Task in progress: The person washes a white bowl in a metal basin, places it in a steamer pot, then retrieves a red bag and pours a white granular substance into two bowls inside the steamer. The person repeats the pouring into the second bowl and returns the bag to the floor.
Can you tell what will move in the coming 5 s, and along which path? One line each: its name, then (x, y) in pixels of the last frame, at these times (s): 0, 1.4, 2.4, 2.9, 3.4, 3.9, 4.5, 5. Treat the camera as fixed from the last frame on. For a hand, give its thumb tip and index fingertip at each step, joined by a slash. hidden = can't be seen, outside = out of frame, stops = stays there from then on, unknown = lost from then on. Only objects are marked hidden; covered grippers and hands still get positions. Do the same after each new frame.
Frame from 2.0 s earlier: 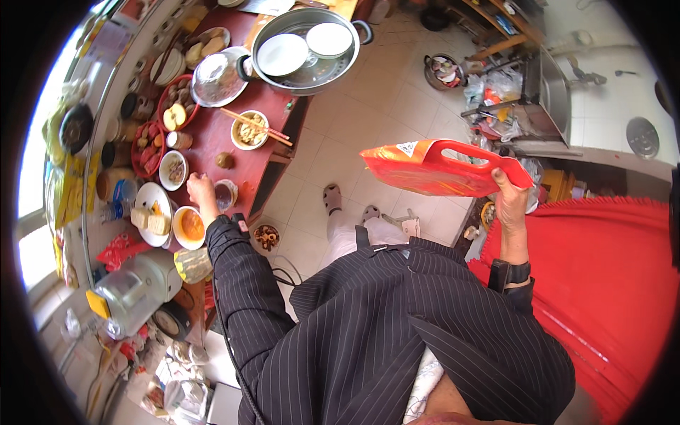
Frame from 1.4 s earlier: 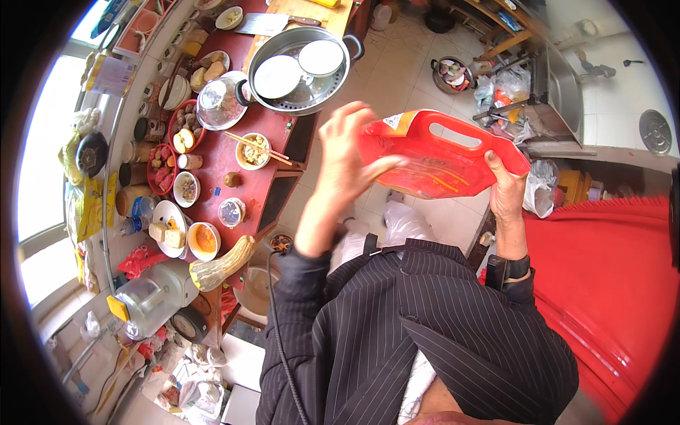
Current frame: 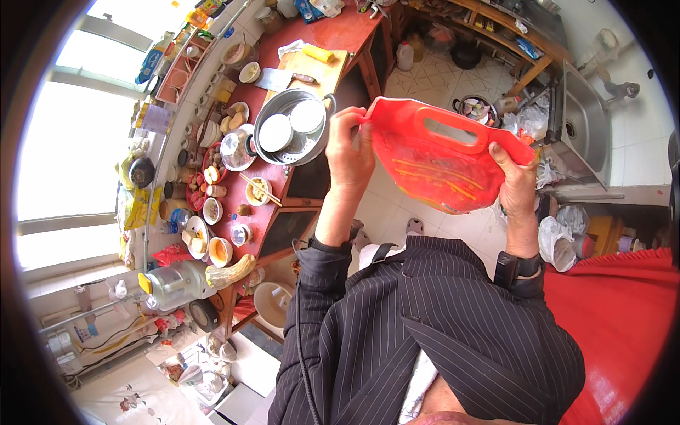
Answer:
red rice bag: (444, 157) (469, 160) (427, 70) (417, 73) (388, 69) (370, 74) (367, 59) (361, 55)
left hand: (369, 124)/(362, 118) (392, 126)/(394, 124) (317, 18)/(327, 21) (284, 92)/(287, 88) (300, 104)/(303, 102) (307, 112)/(308, 106) (312, 110)/(311, 104) (313, 110)/(312, 106)
right hand: (495, 143)/(491, 136) (530, 131)/(522, 125) (470, 165)/(431, 145) (501, 146)/(497, 131) (494, 110)/(498, 98) (464, 83)/(467, 70) (459, 48)/(460, 34) (453, 34)/(452, 18)

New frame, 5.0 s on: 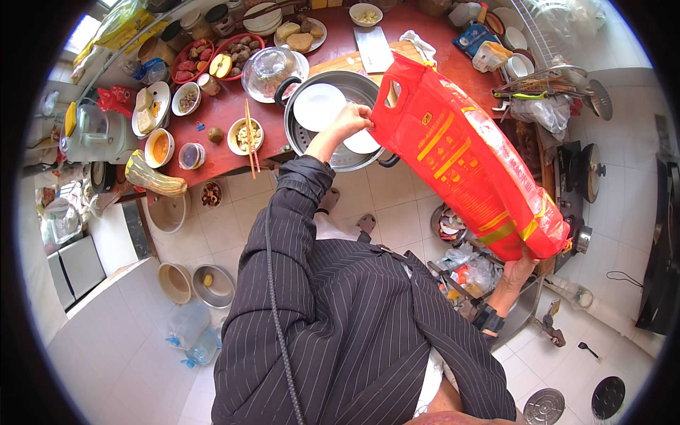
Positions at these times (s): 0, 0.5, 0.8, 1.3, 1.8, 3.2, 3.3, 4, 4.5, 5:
red rice bag: (465, 157) (468, 157) (467, 158) (466, 156) (466, 151) (462, 130) (461, 130) (462, 125) (460, 123) (462, 113)
left hand: (373, 127)/(376, 122) (376, 118)/(379, 113) (371, 122)/(375, 115) (368, 121)/(373, 114) (361, 116)/(368, 111) (361, 113)/(363, 104) (360, 114)/(362, 105) (363, 114)/(365, 105) stops
right hand: (524, 242)/(539, 228) (530, 233)/(547, 220) (537, 234)/(551, 218) (543, 228)/(556, 210) (555, 219)/(568, 200) (568, 189)/(567, 165) (566, 186)/(565, 162) (575, 175)/(568, 154) (566, 166)/(563, 143) (567, 154)/(567, 133)

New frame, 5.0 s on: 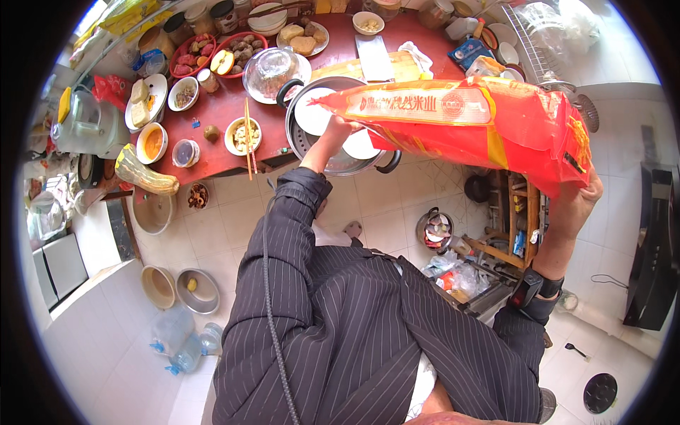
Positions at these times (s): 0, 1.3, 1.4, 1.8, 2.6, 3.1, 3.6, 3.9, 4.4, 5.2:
red rice bag: (462, 123) (469, 135) (470, 135) (468, 132) (464, 129) (466, 127) (464, 127) (472, 128) stops
right hand: (560, 162)/(559, 144) (551, 187)/(561, 174) (552, 191)/(561, 178) (554, 183)/(563, 168) (554, 179)/(561, 162) (554, 182)/(562, 165) (554, 176)/(557, 163) (551, 176)/(556, 164) stops

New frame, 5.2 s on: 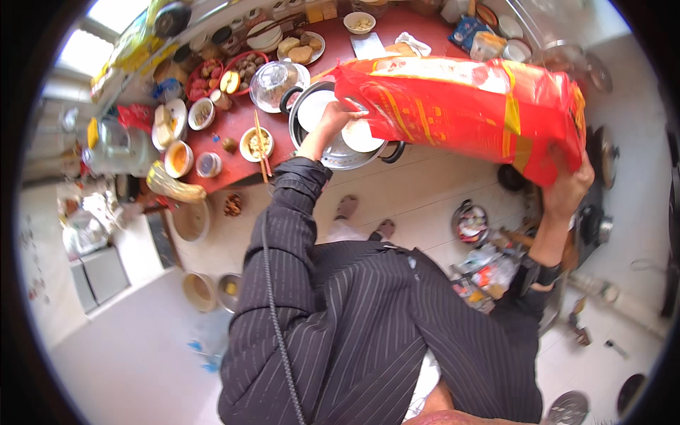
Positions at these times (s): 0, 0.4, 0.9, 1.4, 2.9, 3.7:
red rice bag: (465, 108) (465, 104) (471, 116) (472, 116) (389, 59) (385, 54)
left hand: (364, 115)/(361, 112) (368, 117)/(365, 113) (374, 115)/(374, 111) (379, 111)/(380, 104) (320, 101)/(319, 97) (321, 99)/(319, 94)
right hand: (557, 145)/(562, 129) (557, 149)/(566, 135) (557, 170)/(567, 159) (554, 170)/(564, 161) (485, 56)/(489, 42) (472, 37)/(477, 23)

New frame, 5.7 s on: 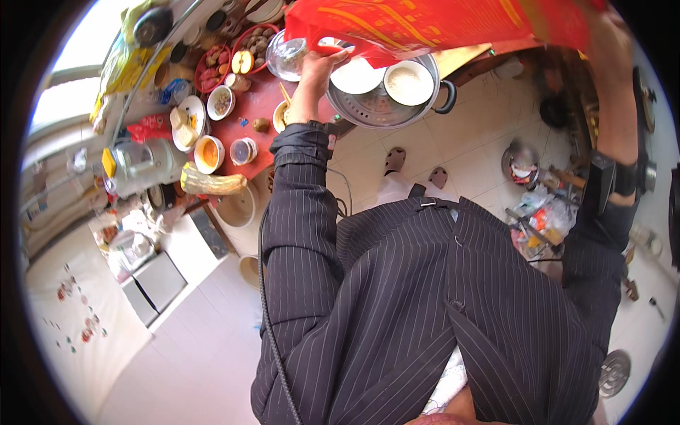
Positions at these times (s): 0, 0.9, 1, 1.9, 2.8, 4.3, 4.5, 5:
red rice bag: (436, 21) outside outside outside (466, 9) (462, 14) (464, 15) (470, 19)
left hand: (345, 52)/(343, 47) (351, 52)/(347, 48) (351, 52)/(348, 49) (352, 42)/(348, 40) (361, 43)/(360, 35) (354, 46)/(354, 43) (359, 44)/(359, 39) (364, 40)/(362, 30)

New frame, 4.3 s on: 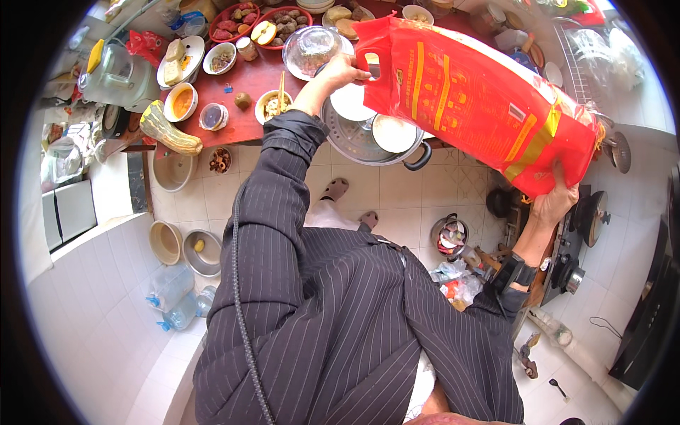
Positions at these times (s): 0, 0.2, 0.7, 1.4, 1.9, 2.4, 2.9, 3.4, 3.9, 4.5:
red rice bag: (478, 100) (478, 101) (480, 105) (474, 102) (482, 119) (501, 156) (504, 152) (503, 163) (487, 171) (488, 171)
left hand: (369, 76)/(370, 72) (374, 76)/(376, 71) (381, 75)/(383, 66) (375, 69)/(375, 62) (395, 76)/(396, 66) (409, 112)/(412, 106) (401, 114)/(403, 110) (417, 112)/(421, 106) (434, 113)/(438, 106) (479, 114)/(476, 108)
right hand: (558, 161)/(569, 151) (553, 168)/(564, 159) (550, 175)/(561, 168) (547, 173)/(558, 165) (542, 201)/(553, 195) (555, 233)/(566, 228) (565, 229)/(576, 221) (546, 243)/(557, 238) (519, 243)/(526, 236) (492, 240)/(493, 231)

